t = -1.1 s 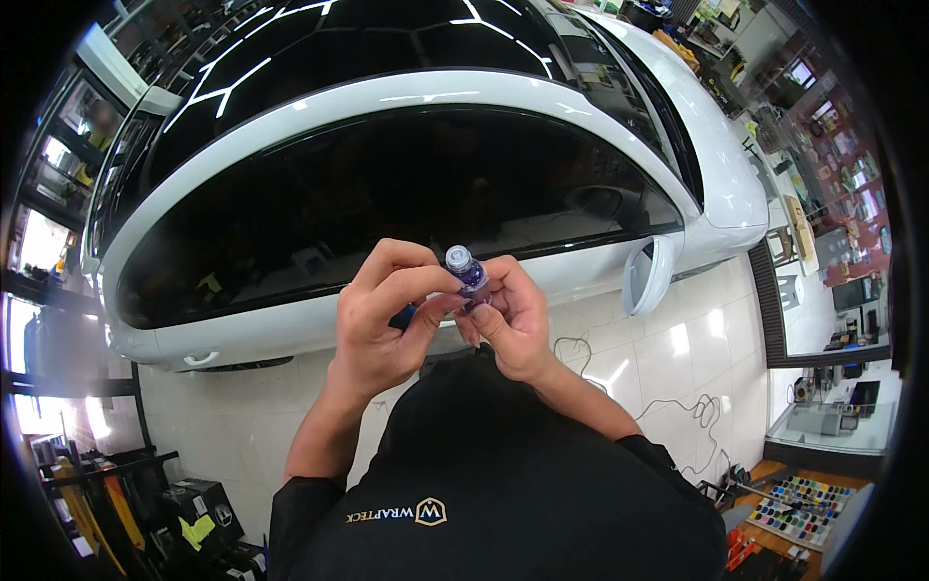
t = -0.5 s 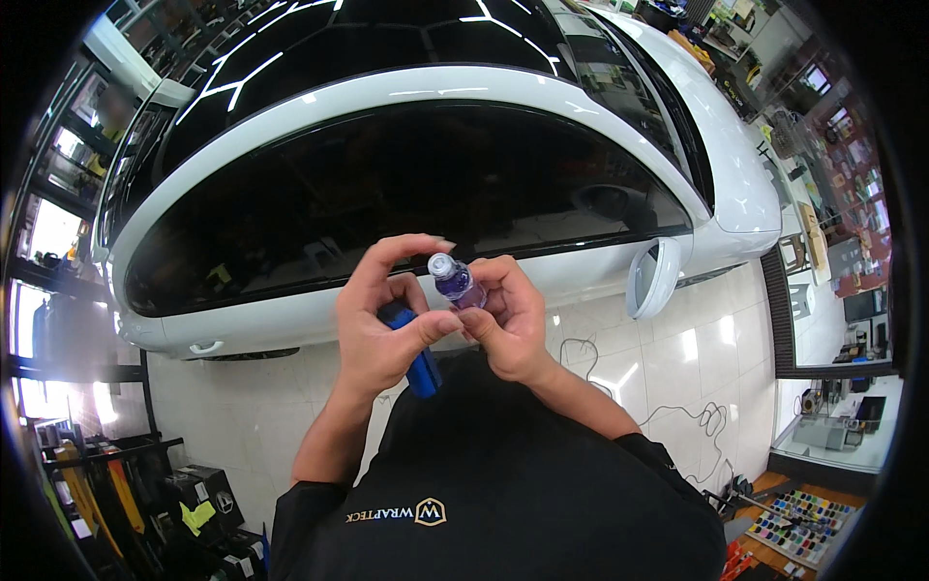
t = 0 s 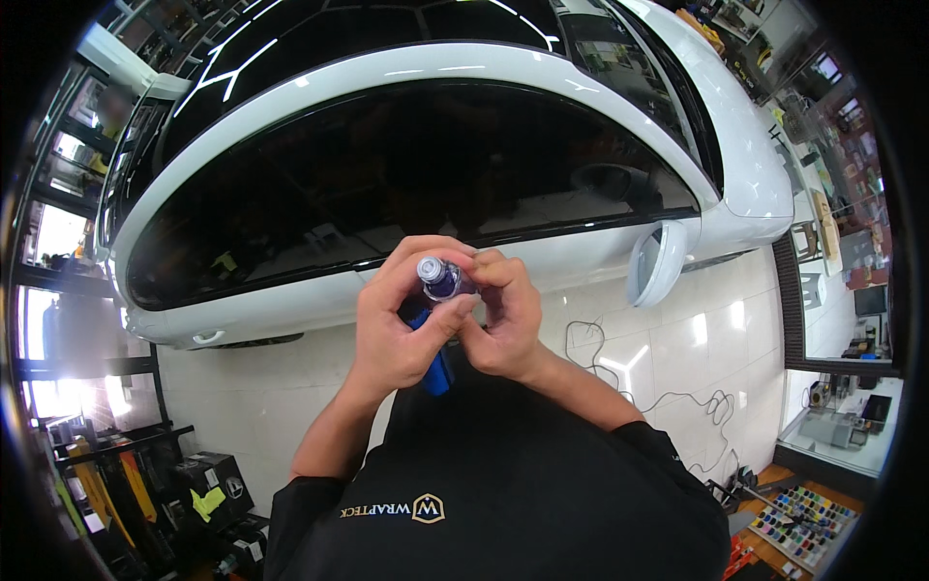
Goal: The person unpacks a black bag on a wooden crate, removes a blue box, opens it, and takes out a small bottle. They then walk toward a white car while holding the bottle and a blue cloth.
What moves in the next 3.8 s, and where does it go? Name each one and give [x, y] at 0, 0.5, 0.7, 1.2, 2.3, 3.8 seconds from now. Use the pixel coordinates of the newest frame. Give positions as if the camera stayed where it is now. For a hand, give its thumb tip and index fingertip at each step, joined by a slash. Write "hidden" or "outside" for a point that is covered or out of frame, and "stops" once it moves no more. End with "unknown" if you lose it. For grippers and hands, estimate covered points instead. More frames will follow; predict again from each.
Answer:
small purple glass bottle: [443, 282] [378, 254] [378, 264] [336, 253] [297, 251] [293, 240]
blue applicator sponge block: [430, 356] [380, 349] [354, 336] hidden [288, 324] [286, 313]
left hand: [468, 300]/[465, 266] [404, 276]/[402, 244] [397, 291]/[356, 218] [362, 283]/[336, 225] [296, 279]/[319, 226] [305, 266]/[289, 226]
right hand: [439, 312]/[465, 274] [421, 292]/[422, 249] [404, 275]/[400, 240] [345, 267]/[332, 245] [304, 270]/[308, 247] [302, 263]/[305, 220]

